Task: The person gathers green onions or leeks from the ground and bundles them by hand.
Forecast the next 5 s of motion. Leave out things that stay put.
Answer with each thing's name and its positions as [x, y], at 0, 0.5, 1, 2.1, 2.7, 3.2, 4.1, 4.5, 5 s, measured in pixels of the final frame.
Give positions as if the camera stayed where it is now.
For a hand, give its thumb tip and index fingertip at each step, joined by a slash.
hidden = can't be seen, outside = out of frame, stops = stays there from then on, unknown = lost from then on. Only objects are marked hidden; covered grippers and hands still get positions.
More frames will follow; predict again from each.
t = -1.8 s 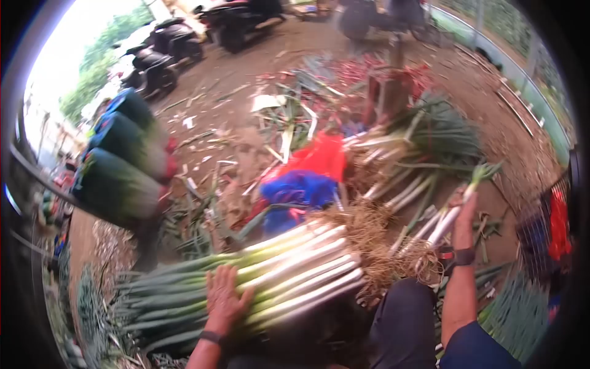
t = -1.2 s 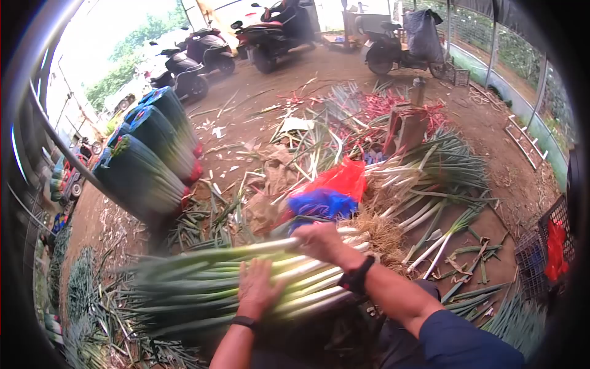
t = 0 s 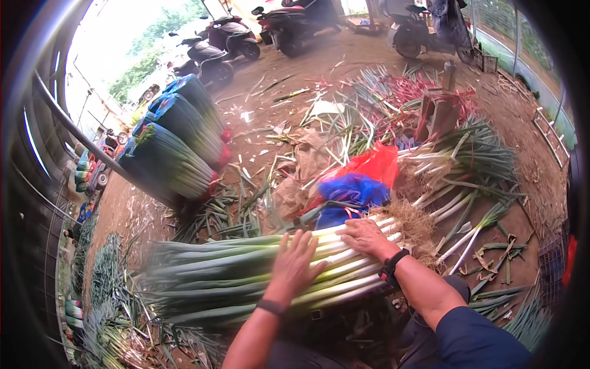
thick green onion with roots: [457, 205] [457, 205] [457, 205] [460, 200] [477, 199] [421, 198] [306, 238] stops
left hand: [325, 263]/[314, 240] [313, 266]/[290, 238] [310, 272]/[289, 240] [308, 269]/[293, 236] [314, 266]/[292, 238] [312, 267]/[290, 238] [316, 271]/[292, 250] [313, 269]/[291, 249] [314, 268]/[299, 252]
right hand: [342, 239]/[338, 233] [360, 233]/[360, 221] [368, 228]/[367, 218] [444, 207]/[440, 210] [480, 196]/[475, 196] [482, 111]/[453, 117] [334, 233]/[325, 228] [322, 242]/[317, 226] [298, 245]/[297, 232]

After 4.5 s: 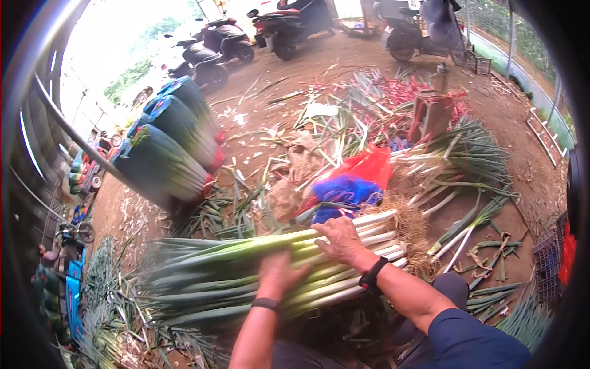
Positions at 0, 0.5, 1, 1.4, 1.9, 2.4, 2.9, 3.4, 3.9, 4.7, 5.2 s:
thick green onion with roots: [300, 236] [301, 237] [298, 235] [276, 241] [287, 241] [301, 237] [303, 237] [303, 237] [303, 237] hidden hidden
left hand: [311, 269]/[288, 249] [311, 268]/[296, 252] [310, 269]/[291, 242] [301, 264]/[289, 241] [310, 269]/[293, 255] [310, 266]/[289, 247] [302, 252]/[286, 234] [311, 260]/[289, 234] [317, 259]/[290, 234] [314, 265]/[293, 238] [312, 263]/[290, 237]
right hand: [319, 242]/[314, 227] [296, 246]/[293, 232] [295, 244]/[292, 232] [258, 252]/[258, 239] [287, 247]/[280, 236] [374, 223]/[370, 214] [370, 225]/[364, 218] [368, 227]/[364, 218] [359, 245]/[362, 224] [362, 239]/[362, 221] [469, 213]/[465, 218]

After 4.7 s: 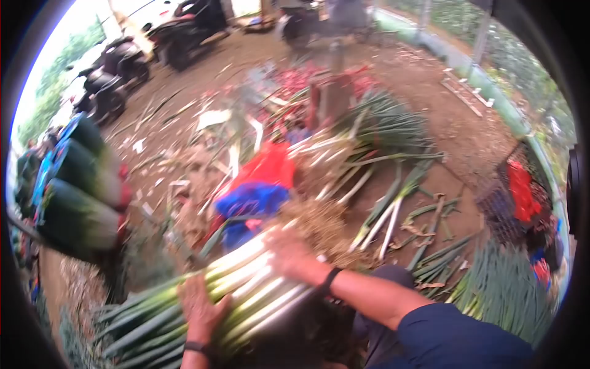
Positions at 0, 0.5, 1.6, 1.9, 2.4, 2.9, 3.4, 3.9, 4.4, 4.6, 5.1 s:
long green onion with white stalk: [387, 212] [390, 211] [403, 203] [412, 192] [403, 135] [208, 281] [212, 267] [208, 264] [206, 262] [210, 262] [201, 270]
right hand: [268, 258]/[264, 237] [391, 192]/[387, 197] [405, 196]/[401, 201] [421, 172]/[412, 175] [396, 136]/[384, 112] [227, 294]/[222, 283] [212, 273]/[207, 264] [236, 254]/[238, 246] [215, 260]/[219, 254] [224, 260]/[226, 255] [224, 260]/[232, 253]

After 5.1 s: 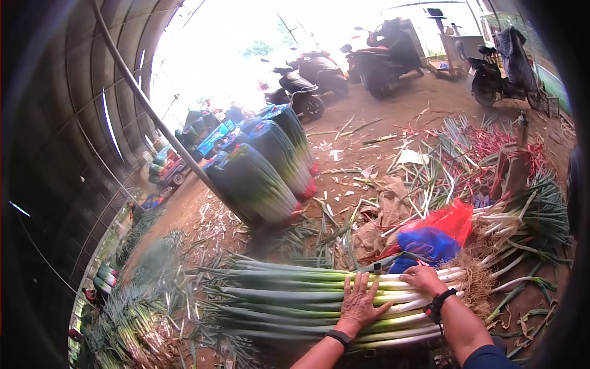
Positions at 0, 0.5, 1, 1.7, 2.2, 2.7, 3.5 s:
left hand: [390, 303]/[377, 280] [390, 304]/[376, 277] [383, 327]/[379, 297] [376, 329]/[375, 302] outside/[457, 350] outside outside
right hand: [400, 278]/[405, 277] [423, 286]/[427, 271] [426, 285]/[429, 275] [424, 290]/[431, 273] [424, 290]/[431, 273] [427, 291]/[433, 274] [441, 267]/[444, 252]

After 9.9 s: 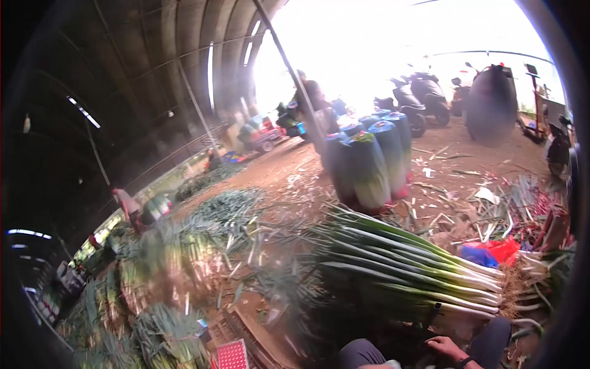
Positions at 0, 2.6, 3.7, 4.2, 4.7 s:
pale blue-grey cloth: [392, 364] hidden hidden hidden outside

